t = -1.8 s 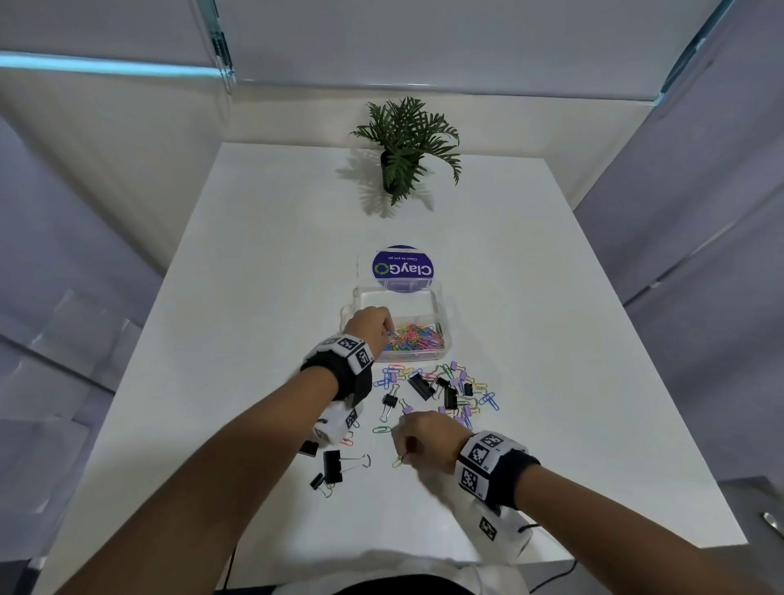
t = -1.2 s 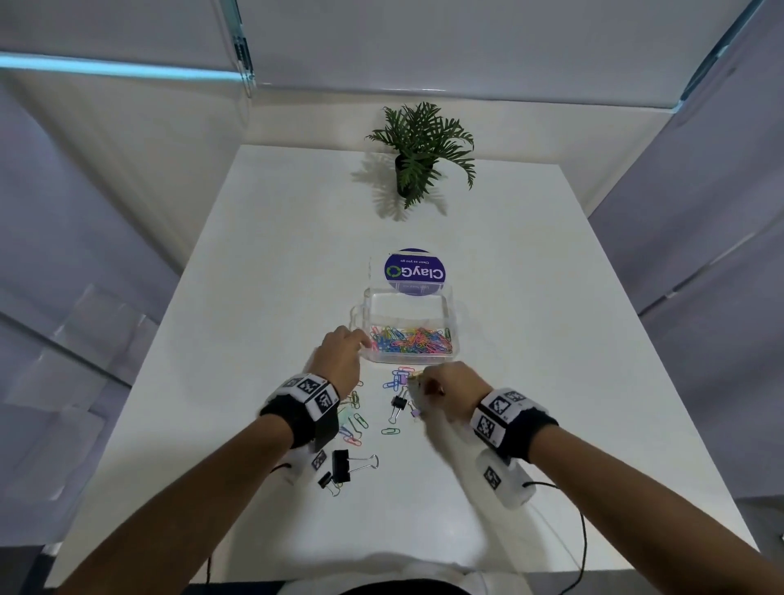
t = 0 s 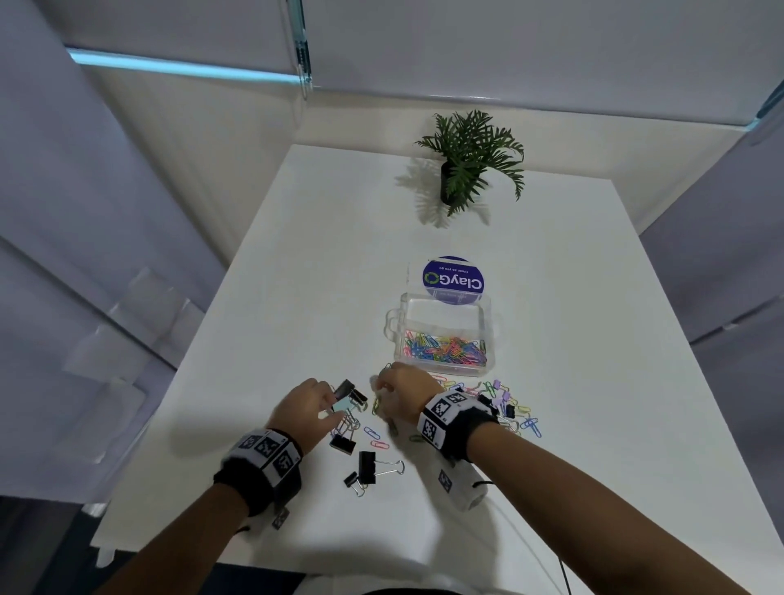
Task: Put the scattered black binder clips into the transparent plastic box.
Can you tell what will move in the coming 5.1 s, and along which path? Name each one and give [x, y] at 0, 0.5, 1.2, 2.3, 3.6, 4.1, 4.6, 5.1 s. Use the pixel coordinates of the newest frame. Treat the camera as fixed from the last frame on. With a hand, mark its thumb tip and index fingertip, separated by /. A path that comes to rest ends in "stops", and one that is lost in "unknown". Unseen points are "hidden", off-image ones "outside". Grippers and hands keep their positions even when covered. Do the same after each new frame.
mint green binder clip: [339, 404] [324, 407] [320, 394] [315, 382] stops
medium black binder clip: [344, 390] [339, 384] [386, 384] hidden [421, 383] stops
small black binder clip: [358, 397] [350, 396] hidden hidden [394, 396] stops
bunch of colored paper clips: hidden hidden hidden hidden [348, 401] [348, 404] [375, 401] hidden
left hand: [343, 408]/[334, 405] [322, 415]/[320, 404] [316, 398]/[323, 385] [343, 421]/[353, 415] [350, 410]/[354, 387] [351, 404]/[342, 404] [371, 405]/[368, 399] [376, 401]/[375, 399]
right hand: [385, 400]/[382, 394] [361, 398]/[339, 374] [389, 394]/[382, 383] [370, 397]/[362, 401] [392, 422]/[392, 423] [387, 422]/[394, 413] [429, 438]/[432, 437] [431, 449]/[420, 448]

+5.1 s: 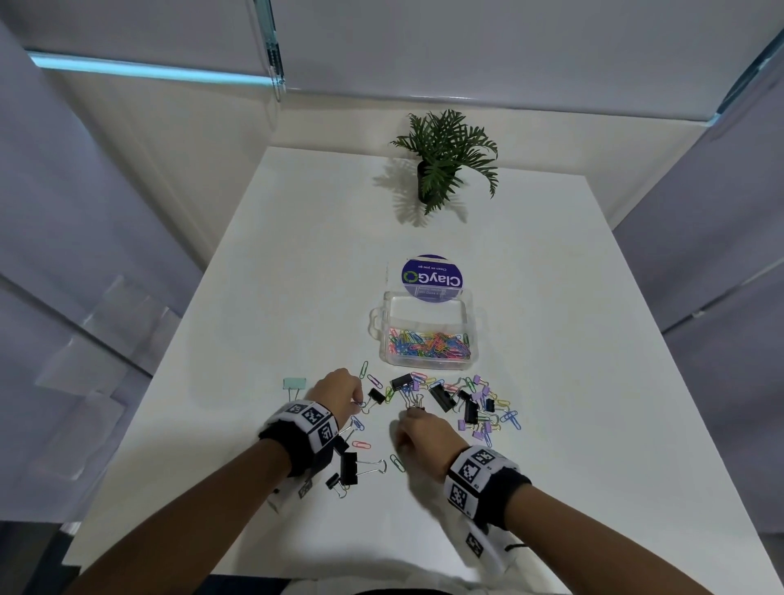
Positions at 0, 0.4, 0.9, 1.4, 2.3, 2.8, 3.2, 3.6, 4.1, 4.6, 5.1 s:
large black binder clip: [442, 397] [442, 397] [442, 397] [442, 397] [442, 397] [442, 397] [442, 397] [442, 397] [442, 397] [443, 397] [441, 470]
medium black binder clip: [401, 383] [401, 383] [401, 383] [401, 383] [401, 383] [401, 383] [401, 383] [401, 383] [401, 383] [399, 402] [397, 421]
bunch of colored paper clips: hidden hidden hidden hidden [369, 441] [372, 441] [374, 442] [413, 344] hidden hidden hidden
green paper clip: [397, 462] [397, 462] [397, 462] [397, 462] [395, 470] [394, 471] [417, 402] [437, 343] hidden hidden hidden
left hand: [357, 402]/[356, 400] [355, 400]/[358, 400] [357, 417]/[364, 414] [352, 422]/[347, 432] [361, 439]/[368, 431] [362, 442]/[363, 436] [363, 433]/[367, 431] [409, 351]/[408, 346] [409, 336]/[423, 333] [393, 390]/[410, 375] [392, 425]/[414, 415]
right hand: [412, 447]/[401, 447] [413, 443]/[404, 444] [418, 453]/[406, 455] [422, 454]/[409, 444] [410, 462]/[398, 456] [404, 469]/[401, 466] [410, 462]/[409, 454] [442, 346]/[443, 345] [453, 371]/[440, 367] [448, 421]/[438, 382] [440, 481]/[440, 457]

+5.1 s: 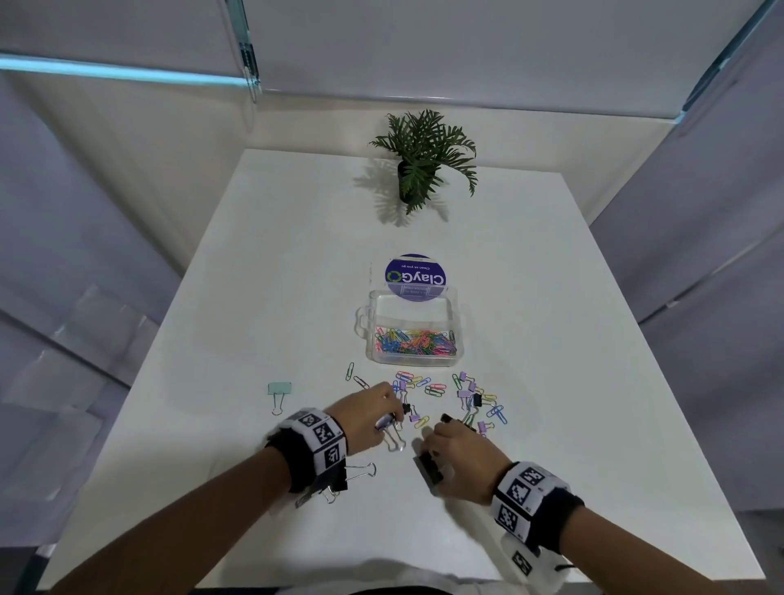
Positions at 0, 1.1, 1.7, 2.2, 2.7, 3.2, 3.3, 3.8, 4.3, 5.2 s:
medium black binder clip: [385, 421] [381, 449] stops
left hand: [380, 425]/[401, 415] [373, 411]/[373, 396] [374, 392]/[378, 386] [368, 389]/[370, 381] [370, 384]/[379, 383] [377, 396]/[376, 370] [378, 400]/[378, 372] [389, 390]/[406, 377] [383, 388]/[386, 386] [380, 389]/[383, 383]
right hand: [429, 478]/[428, 455] [440, 393]/[432, 394] [442, 412]/[435, 393] [440, 366]/[435, 366] [441, 336]/[432, 336] [415, 383]/[398, 367] [407, 390]/[397, 375] [422, 388]/[422, 391] [441, 398]/[430, 399] [444, 406]/[435, 405]

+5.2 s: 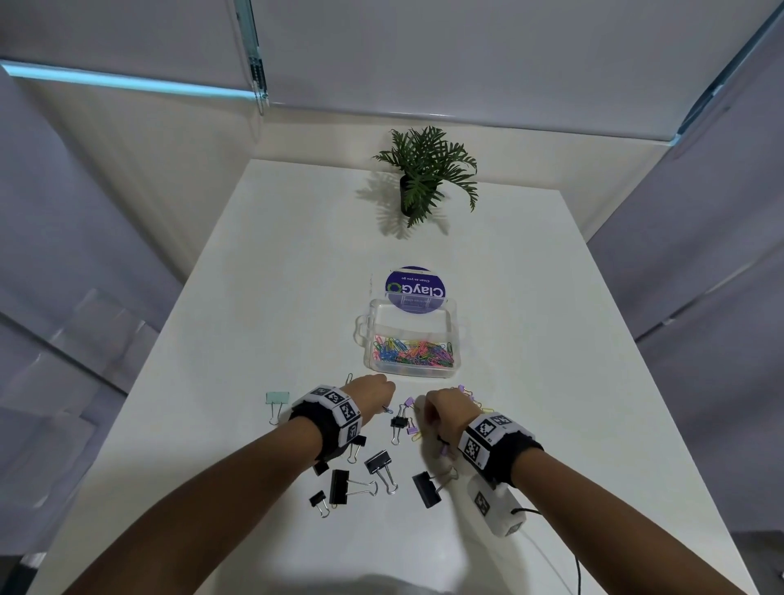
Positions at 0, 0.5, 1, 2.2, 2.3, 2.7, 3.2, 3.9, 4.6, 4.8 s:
bunch of colored paper clips: [387, 409] [398, 382] [400, 344] hidden hidden hidden hidden hidden hidden hidden
left hand: [377, 400]/[380, 394] [393, 376]/[393, 375] [378, 338]/[394, 338] [382, 402]/[392, 390] [385, 410]/[391, 393] [388, 405]/[392, 404] [398, 374]/[403, 374] [423, 369]/[441, 366] [414, 414]/[445, 395] [418, 414]/[436, 396]
right hand: [442, 419]/[433, 418] [434, 425]/[431, 420] [436, 423]/[436, 418] [429, 422]/[424, 420] [430, 428]/[422, 424] [436, 441]/[432, 446] [504, 406]/[493, 405] [491, 418]/[491, 417] [521, 425]/[513, 423] [509, 436]/[502, 429]

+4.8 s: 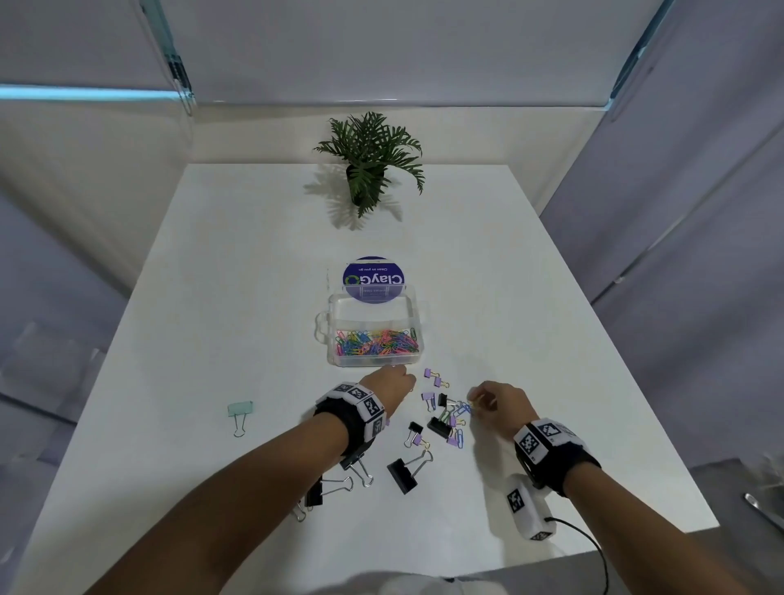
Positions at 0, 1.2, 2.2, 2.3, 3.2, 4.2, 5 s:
medium black binder clip: [440, 428] [440, 428] [439, 426] [442, 427] [369, 407] [324, 428] [324, 428]
blue paper clip: hidden hidden hidden hidden hidden [352, 381] [368, 386]
left hand: [387, 404]/[404, 383] [337, 339]/[353, 331] [433, 429]/[433, 399] [435, 430]/[441, 402] [362, 403]/[366, 392] [344, 386]/[342, 379] [358, 383]/[361, 375]
right hand: [478, 411]/[470, 406] [468, 431]/[455, 428] [460, 427]/[460, 427] [461, 411]/[463, 414] [410, 341]/[398, 339] [443, 426]/[439, 423] [476, 447]/[474, 442]

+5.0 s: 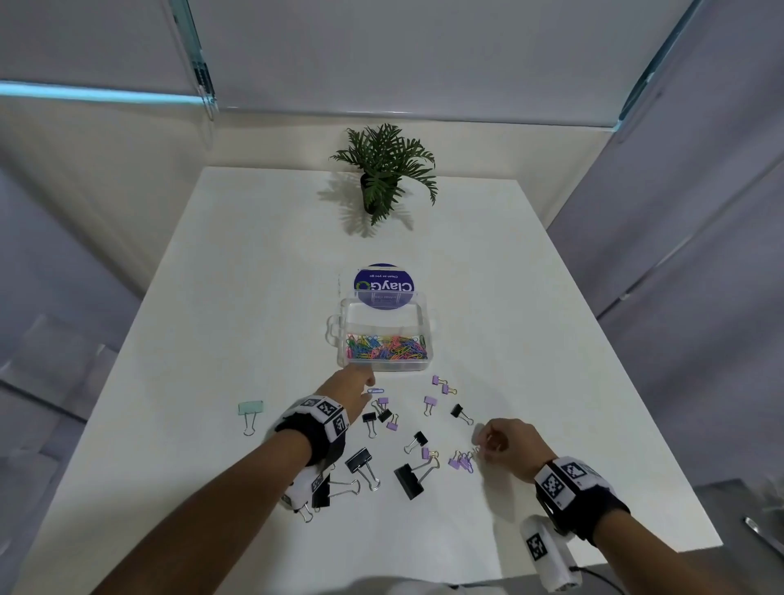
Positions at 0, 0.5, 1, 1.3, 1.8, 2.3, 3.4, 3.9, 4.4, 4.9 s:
blue paper clip: [376, 390] [385, 396] [389, 400] [389, 400] [389, 400] hidden [395, 383] hidden hidden hidden
blue paper clip: hidden hidden hidden hidden [458, 468] [458, 468] [454, 461] [431, 397] [411, 340] hidden
left hand: [367, 387]/[370, 379] [389, 401]/[381, 391] [389, 405]/[385, 395] [402, 415]/[402, 401] [438, 470]/[444, 450] [385, 408]/[399, 387] [389, 377]/[391, 382] [356, 349]/[374, 353] [361, 386]/[378, 359] [351, 395]/[358, 357]
right hand: [482, 455]/[481, 449] [467, 473]/[466, 465] [472, 465]/[467, 468] [458, 473]/[461, 462] [473, 445]/[477, 445] [479, 473]/[483, 473] [464, 470]/[456, 467] [461, 433]/[451, 441] [417, 341]/[412, 339] [436, 434]/[432, 396]

